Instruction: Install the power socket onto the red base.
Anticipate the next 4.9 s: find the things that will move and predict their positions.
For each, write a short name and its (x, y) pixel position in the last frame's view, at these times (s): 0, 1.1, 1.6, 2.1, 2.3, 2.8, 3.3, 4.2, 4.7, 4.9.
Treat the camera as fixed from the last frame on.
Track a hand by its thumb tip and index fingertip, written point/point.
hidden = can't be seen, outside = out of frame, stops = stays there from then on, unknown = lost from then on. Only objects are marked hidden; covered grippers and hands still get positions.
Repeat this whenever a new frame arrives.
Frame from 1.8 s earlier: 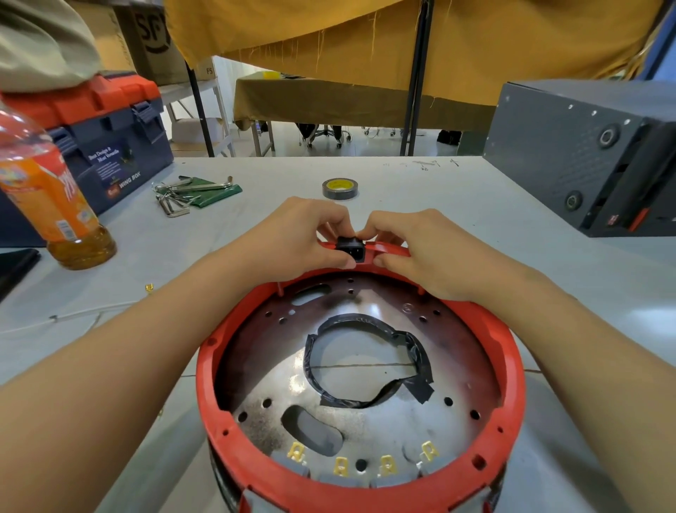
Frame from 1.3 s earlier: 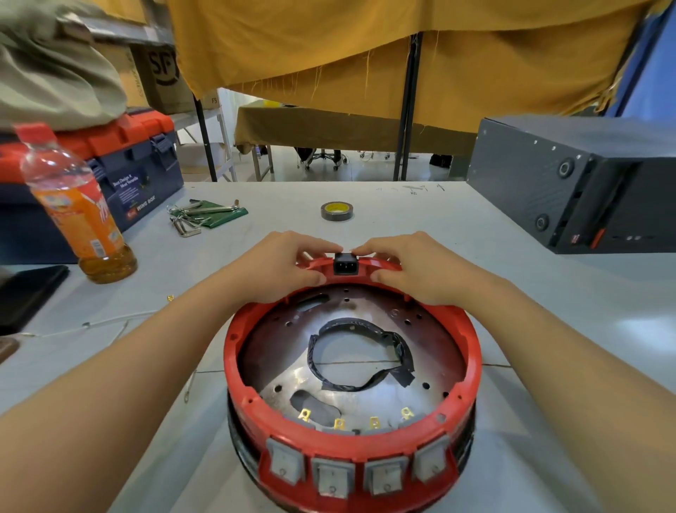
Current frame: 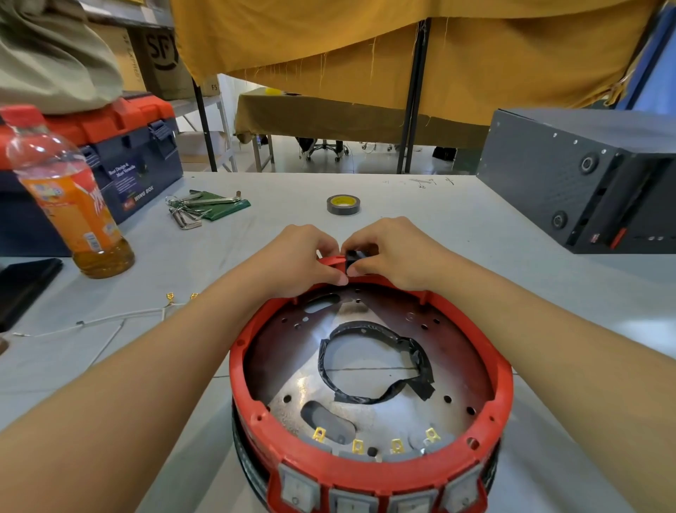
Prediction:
black power socket: (354, 259) (359, 212) (360, 229) (355, 247) (355, 249) (356, 253) (358, 262) (360, 268) stops
left hand: (349, 277)/(336, 273) (347, 231)/(352, 194) (357, 241)/(359, 221) (341, 269)/(346, 261) (342, 268)/(343, 263) (342, 267)/(344, 263) (343, 267)/(352, 247) (335, 262)/(354, 252) stops
right hand: (343, 265)/(334, 252) (367, 209)/(353, 207) (353, 242)/(351, 232) (343, 261)/(345, 243) (343, 263)/(344, 242) (343, 268)/(341, 247) (363, 277)/(351, 240) (371, 269)/(364, 261) stops

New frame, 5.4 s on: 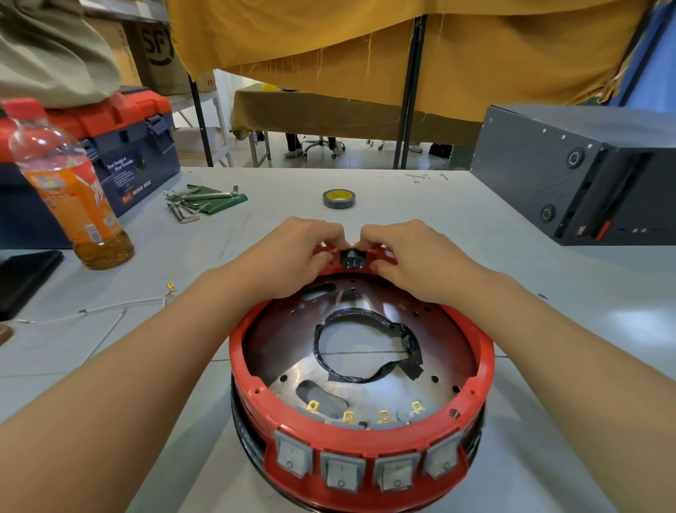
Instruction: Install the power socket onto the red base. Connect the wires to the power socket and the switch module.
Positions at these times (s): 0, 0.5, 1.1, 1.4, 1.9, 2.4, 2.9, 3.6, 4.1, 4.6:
round red base with switches: (360, 372) (356, 362) (365, 355) (369, 355) (370, 354) (370, 358) (365, 357) (360, 364) stops
branched white wire harness with brass terminals: (121, 307) (121, 307) (164, 305) (151, 299) (152, 306) (151, 222) (214, 219) (278, 224) (330, 267) (333, 287)
left hand: (327, 249)/(343, 247) (308, 255)/(330, 232) (187, 309)/(191, 298) (170, 336)/(179, 322) (164, 319)/(163, 307) (77, 236)/(93, 219) (147, 221)/(154, 208) (242, 224)/(240, 205) (298, 230)/(301, 219) (374, 212)/(374, 205)
right hand: (371, 258)/(358, 249) (382, 254)/(359, 239) (346, 309)/(346, 236) (346, 309)/(345, 236) (348, 304)/(343, 237) (347, 301)/(342, 235) (342, 284)/(338, 236) (379, 209)/(369, 211) (394, 195)/(387, 196) (373, 205)/(372, 214)

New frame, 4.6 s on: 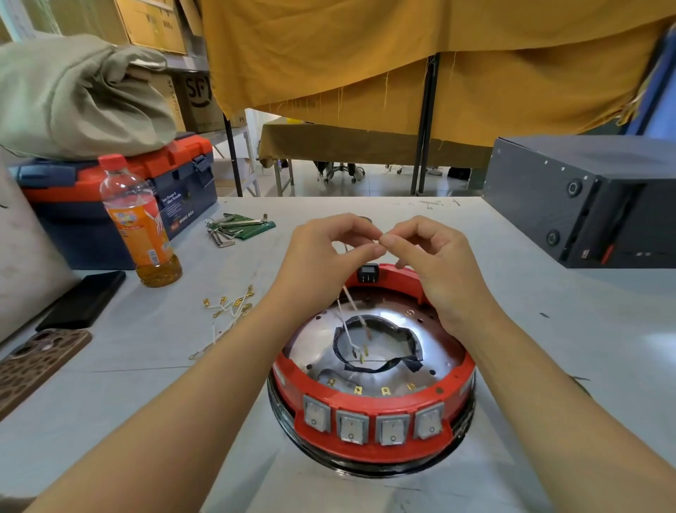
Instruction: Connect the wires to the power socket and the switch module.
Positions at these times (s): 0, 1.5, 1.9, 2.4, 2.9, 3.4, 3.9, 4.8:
round red base with switches: (372, 367) (356, 362) (356, 364) (356, 367) (356, 367) (356, 366) (345, 380) (348, 383)
black power socket: (368, 274) (395, 278) (395, 277) (396, 277) (397, 277) (392, 277) (398, 292) (411, 300)
branched white wire harness with brass terminals: (350, 301) (328, 319) (334, 325) (332, 317) (331, 338) (330, 351) (324, 348) (338, 358)
left hand: (383, 241)/(383, 236) (389, 217)/(398, 225) (377, 245)/(382, 248) (360, 243)/(366, 242) (381, 280)/(385, 283) (376, 288)/(377, 292) (384, 290)/(384, 291) (396, 299)/(397, 300)
right hand: (382, 236)/(381, 243) (389, 279)/(409, 283) (379, 277)/(383, 271) (356, 320)/(375, 327) (354, 350)/(371, 362) (388, 278)/(379, 258) (394, 289)/(381, 281) (402, 281)/(386, 277)

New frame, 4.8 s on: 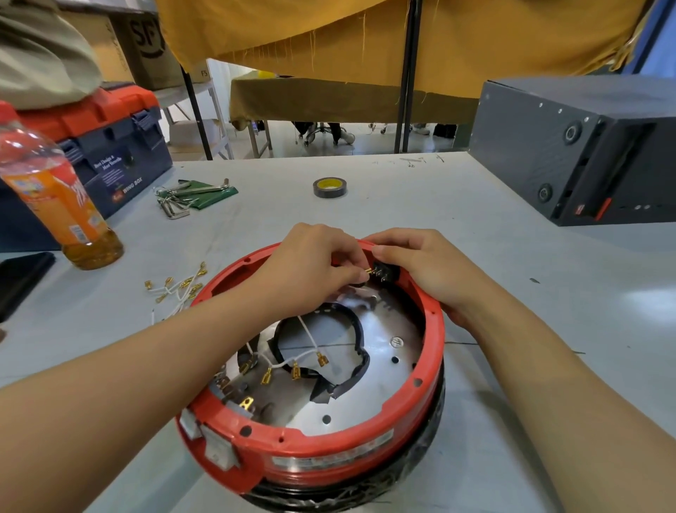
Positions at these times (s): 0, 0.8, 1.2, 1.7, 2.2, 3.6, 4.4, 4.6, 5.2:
round red base with switches: (315, 370) (314, 371) (312, 369) (312, 371) (313, 370) (338, 362) (340, 362) (342, 362) (307, 377)
branched white wire harness with brass terminals: (301, 344) (313, 358) (311, 348) (315, 353) (322, 357) (301, 332) stops
short white wire with brass terminals: hidden hidden hidden hidden hidden (150, 308) (129, 285) (146, 282) (208, 253)
left hand: (367, 272)/(367, 274) (371, 275)/(374, 273) (364, 275)/(371, 274) (365, 271)/(368, 278) (368, 270)/(366, 277) (173, 311)/(170, 304) (157, 284)/(154, 266) (161, 275)/(163, 266) (198, 235)/(191, 208)
right hand: (374, 251)/(356, 246) (375, 252)/(357, 247) (375, 251)/(358, 247) (377, 250)/(357, 245) (376, 250)/(358, 247) (377, 254)/(356, 250) (375, 255)/(354, 251) (376, 254)/(353, 250) (334, 247)/(319, 227)

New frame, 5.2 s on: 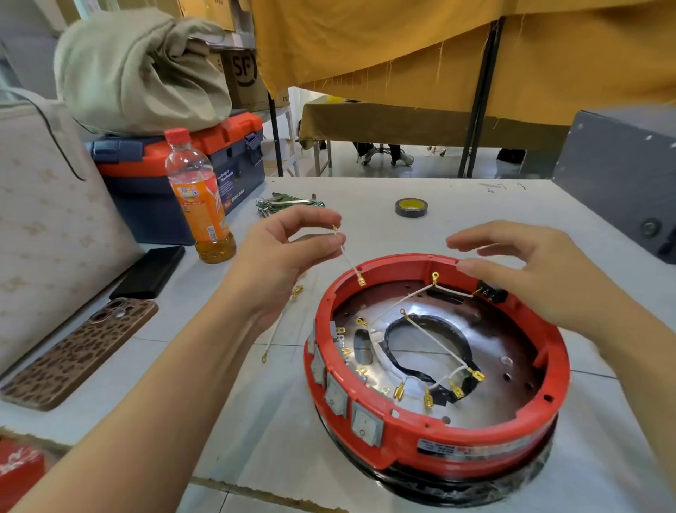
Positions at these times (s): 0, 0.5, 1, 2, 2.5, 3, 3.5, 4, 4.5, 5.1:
round red base with switches: (438, 370) (438, 370) (438, 370) (438, 370) (421, 374) stops
short white wire with brass terminals: (349, 257) (390, 252) (399, 250) (451, 268) (471, 287) (478, 295) (480, 297) (483, 297) (482, 298) hidden
left hand: (341, 242)/(342, 219) (375, 241)/(363, 222) (385, 243)/(376, 206) (449, 263)/(460, 265) (467, 285)/(472, 291) (472, 291)/(472, 299) (466, 294)/(476, 303) (474, 292)/(477, 299) (467, 292)/(479, 293) (479, 284)/(476, 292)
right hand: (456, 262)/(445, 243) (407, 288)/(405, 271) (418, 277)/(419, 261) (476, 239)/(465, 233) (466, 277)/(449, 268) (482, 276)/(452, 269) stops

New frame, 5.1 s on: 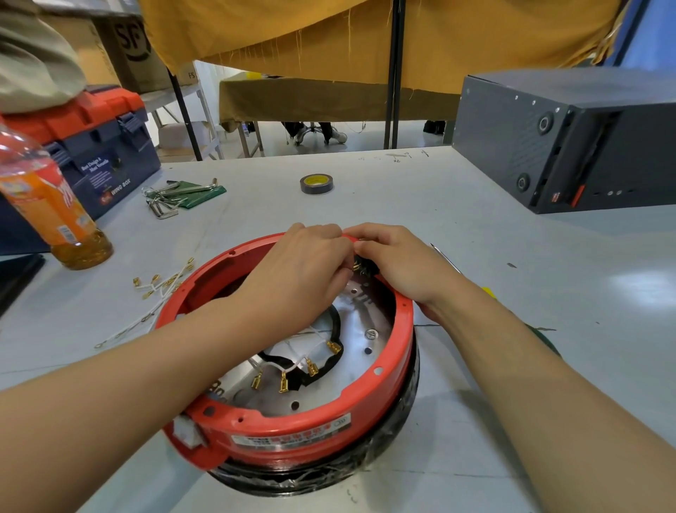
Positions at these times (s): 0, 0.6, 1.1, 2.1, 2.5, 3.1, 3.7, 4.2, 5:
round red base with switches: (289, 358) (290, 359) (290, 358) (302, 341) (300, 343) (306, 341) (311, 342) (313, 341) (317, 339)
black power socket: (365, 265) (365, 266) (365, 268) (392, 275) (401, 277) stops
bunch of white wires with brass terminals: (161, 293) (161, 293) (161, 293) (161, 293) (161, 293) (161, 296) (151, 308) (167, 315) (172, 308)
left hand: (349, 255)/(349, 264) (345, 259)/(345, 265) (351, 257)/(351, 263) (298, 287)/(287, 238) (263, 248)/(268, 231) (172, 318)/(178, 311) (123, 325)/(126, 324) (122, 336)/(143, 331) (154, 309)/(157, 306)
right hand: (358, 245)/(331, 239) (359, 245)/(330, 240) (359, 247)/(329, 242) (381, 238)/(375, 244) (383, 248)/(372, 240) (380, 249)/(364, 238) (383, 250)/(365, 240) (384, 249)/(367, 236) (387, 248)/(372, 232)

